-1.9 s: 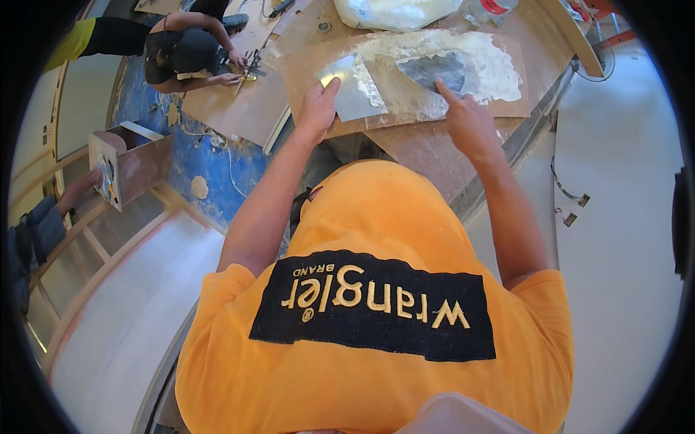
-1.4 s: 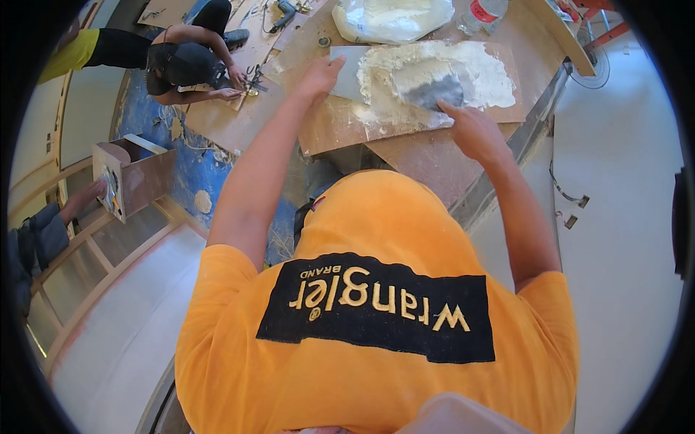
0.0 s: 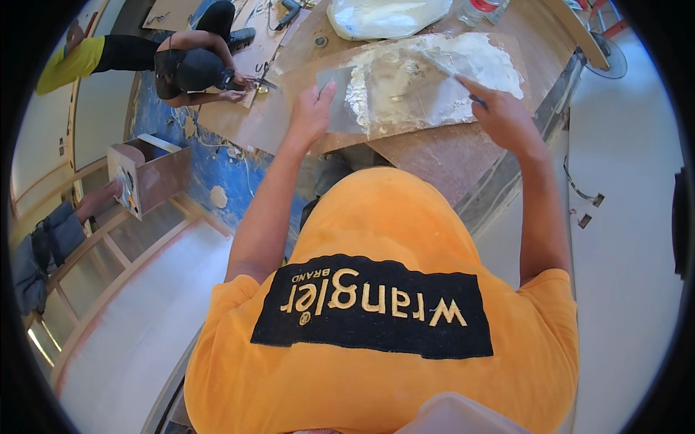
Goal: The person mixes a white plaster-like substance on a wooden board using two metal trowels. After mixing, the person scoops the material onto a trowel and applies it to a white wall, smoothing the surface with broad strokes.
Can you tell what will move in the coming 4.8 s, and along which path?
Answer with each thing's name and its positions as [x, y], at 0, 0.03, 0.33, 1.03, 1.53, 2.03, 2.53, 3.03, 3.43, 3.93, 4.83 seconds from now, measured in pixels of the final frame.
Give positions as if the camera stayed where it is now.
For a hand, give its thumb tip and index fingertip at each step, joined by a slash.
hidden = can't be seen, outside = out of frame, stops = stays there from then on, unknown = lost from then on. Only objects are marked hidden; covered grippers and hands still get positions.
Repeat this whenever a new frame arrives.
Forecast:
rectangular metal scraper plate: [342, 101] [342, 102] [345, 100] [355, 91] [416, 97] [411, 99] [405, 90] [401, 86] [409, 116] [425, 90] [452, 94]
wide putty knife with dark handle: [443, 68] [436, 68] [454, 104] [452, 101] [476, 99] [443, 109] [483, 120] [434, 123] [450, 106] [494, 99] [458, 162]
left hand: [334, 86]/[332, 99] [332, 88]/[332, 101] [331, 88]/[336, 93] [333, 73]/[348, 77] [397, 82]/[415, 85] [395, 77]/[417, 81] [385, 62]/[402, 70] [400, 76]/[396, 98] [405, 107]/[395, 114] [392, 72]/[411, 74] [423, 60]/[449, 75]
right hand: [474, 106]/[458, 77] [474, 105]/[455, 74] [483, 130]/[460, 106] [479, 129]/[460, 102] [468, 151]/[475, 115] [451, 155]/[453, 122] [481, 155]/[488, 129] [444, 166]/[445, 136] [457, 136]/[455, 120] [468, 138]/[469, 134] [454, 130]/[451, 130]

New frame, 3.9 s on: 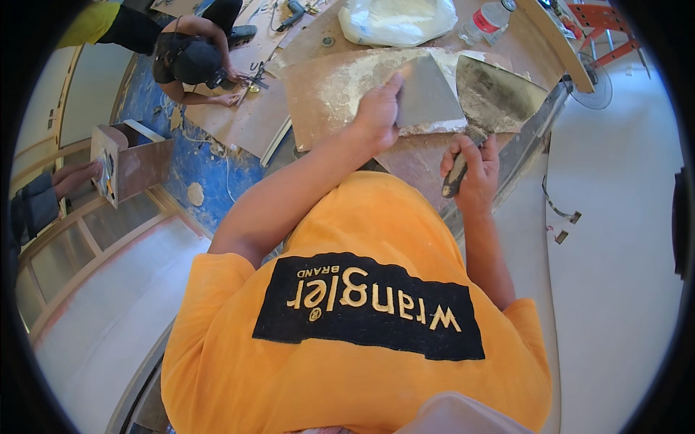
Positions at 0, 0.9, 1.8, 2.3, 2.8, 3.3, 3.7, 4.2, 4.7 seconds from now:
rectangular metal scraper plate: [426, 94] [454, 97] [448, 91] [403, 62] [419, 70] [323, 97] [318, 113] stops
wide putty knife with dark handle: [491, 105] [449, 165] [477, 104] [481, 120] [441, 106] [483, 145] [472, 141] [461, 77] [418, 65]
left hand: [398, 74]/[414, 79] [432, 63]/[453, 80] [432, 67]/[447, 86] [386, 45]/[391, 63] [411, 78]/[404, 82] [297, 81]/[309, 85] [291, 99]/[304, 101] [297, 99]/[311, 110] [300, 100]/[311, 115]
right hand: [464, 138]/[465, 136] [448, 135]/[444, 135] [473, 128]/[442, 142] [484, 148]/[464, 155] [454, 136]/[444, 150] [493, 165]/[491, 183] [484, 158]/[488, 174] [477, 82]/[486, 88] [437, 60]/[440, 49]

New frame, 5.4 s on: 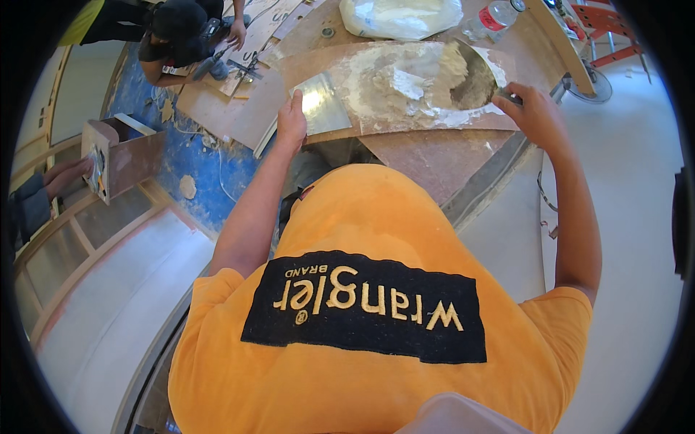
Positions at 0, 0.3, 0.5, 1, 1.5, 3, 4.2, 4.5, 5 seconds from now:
rectangular metal scraper plate: [320, 104] [323, 104] [322, 105] [321, 103] [322, 104] [329, 106] [294, 102] [296, 108] [352, 97]
wide putty knife with dark handle: [474, 81] [475, 111] [435, 115] [430, 78] [432, 85] [463, 110] [442, 111] [427, 96] [459, 106]
left hand: [296, 92]/[307, 99] [298, 90]/[307, 98] [299, 91]/[308, 102] [299, 91]/[309, 102] [301, 91]/[309, 101] [308, 93]/[320, 100] [274, 78]/[295, 86] [280, 81]/[301, 89] [337, 70]/[355, 78]
right hand: [498, 102]/[508, 100] [495, 124]/[502, 131] [452, 130]/[457, 132] [465, 117]/[450, 84] [461, 128]/[431, 100] [495, 137]/[464, 118] [468, 141]/[443, 119] [446, 138]/[426, 111] [453, 160]/[464, 122]

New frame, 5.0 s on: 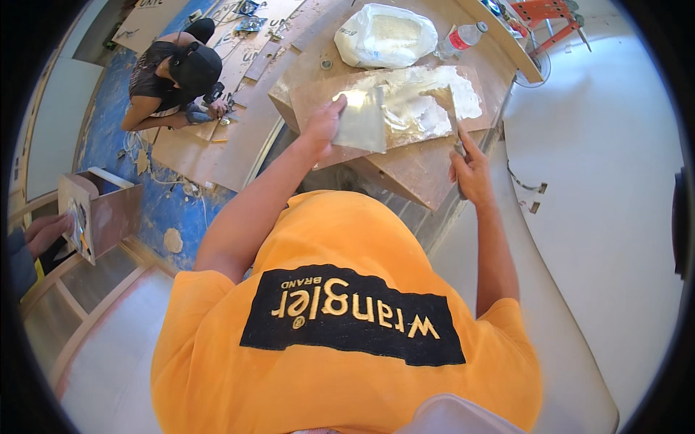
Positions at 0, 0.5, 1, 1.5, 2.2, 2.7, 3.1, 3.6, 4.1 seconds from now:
rectangular metal scraper plate: [359, 119] [404, 122] [387, 95] [390, 128] [325, 140] [311, 143] [306, 136] [285, 119] [284, 124]
wide putty knife with dark handle: [450, 114] [432, 129] [445, 148] [464, 107] [428, 141] [414, 112] [395, 111] [407, 125] [404, 103]
left hand: [345, 97]/[359, 103] [387, 102]/[401, 103] [366, 80]/[377, 78] [382, 114]/[377, 110] [303, 131]/[298, 127] [288, 133]/[286, 133] [281, 128]/[285, 124] [260, 107]/[272, 101] [263, 107]/[279, 102]
right hand: [453, 157]/[455, 126] [448, 169]/[442, 139] [459, 176]/[446, 167] [468, 133]/[456, 129] [443, 156]/[444, 164] [417, 121]/[410, 122] [405, 143]/[389, 117] [428, 138]/[402, 120] [426, 124]/[401, 104]

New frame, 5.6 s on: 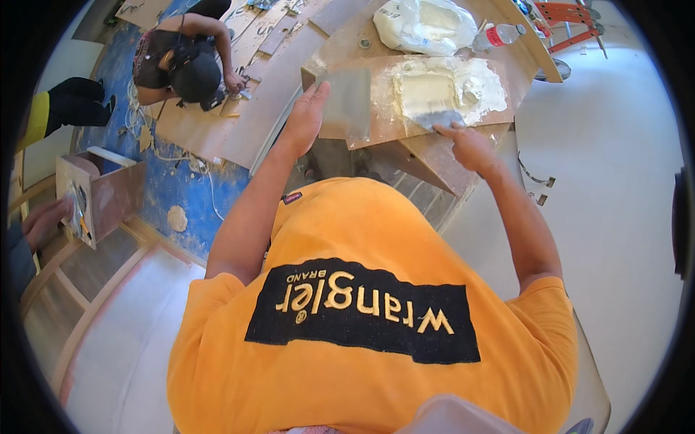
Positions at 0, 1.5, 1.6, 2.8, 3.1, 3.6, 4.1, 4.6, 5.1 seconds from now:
rectangular metal scraper plate: [344, 104] [350, 107] [351, 107] [417, 110] [420, 109] [418, 92] [432, 122] [444, 112] [469, 125]
wide putty knife with dark handle: [440, 120] [438, 131] [442, 124] [464, 115] [447, 120] [460, 144] [452, 123] [493, 117] [452, 166]
left hand: [324, 85]/[332, 81] [328, 86]/[339, 87] [329, 85]/[340, 86] [400, 85]/[420, 90] [409, 84]/[425, 89] [409, 74]/[412, 79] [423, 111]/[414, 110] [421, 97]/[434, 102] [448, 101]/[459, 115]
right hand: [462, 146]/[435, 124] [452, 149]/[431, 125] [459, 145]/[436, 120] [458, 162]/[462, 125] [454, 166]/[451, 134] [460, 187]/[462, 158] [456, 138]/[450, 122] [471, 151]/[475, 129] [451, 153]/[448, 147]

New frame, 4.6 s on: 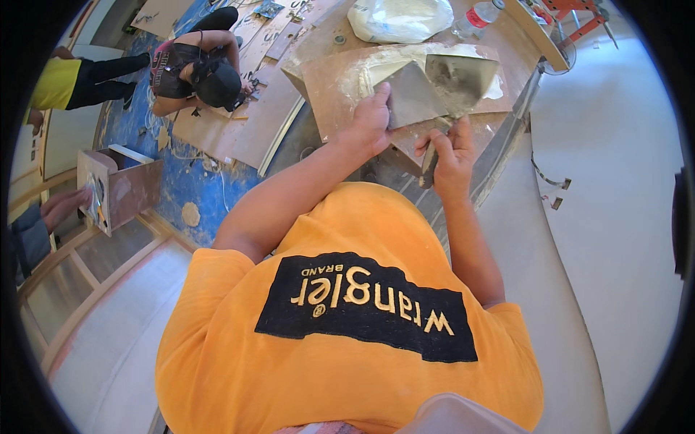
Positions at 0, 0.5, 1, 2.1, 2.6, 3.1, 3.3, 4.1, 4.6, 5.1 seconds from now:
rectangular metal scraper plate: [412, 97] [435, 105] [424, 103] [352, 76] [360, 81] [347, 85] [346, 86] [398, 92] [376, 75] [337, 97]
wide putty knife with dark handle: [457, 91] [429, 155] [482, 117] [423, 125] [432, 82] [417, 82] [413, 104] [427, 99] [465, 90] [485, 92]
left hand: [384, 82]/[401, 87] [407, 82]/[423, 96] [402, 87]/[415, 99] [329, 65]/[341, 75] [334, 66]/[346, 77] [318, 74]/[330, 78] [316, 74]/[332, 76] [384, 71]/[400, 76] [352, 54]/[371, 57] [310, 85]/[326, 83]
right hand: [434, 131]/[439, 107] [427, 141]/[424, 135] [469, 143]/[445, 160] [431, 145]/[424, 158] [448, 91]/[457, 95] [442, 112]/[437, 95] [435, 138]/[428, 114] [447, 144]/[444, 112] [486, 108]/[485, 112] [505, 94]/[510, 105]

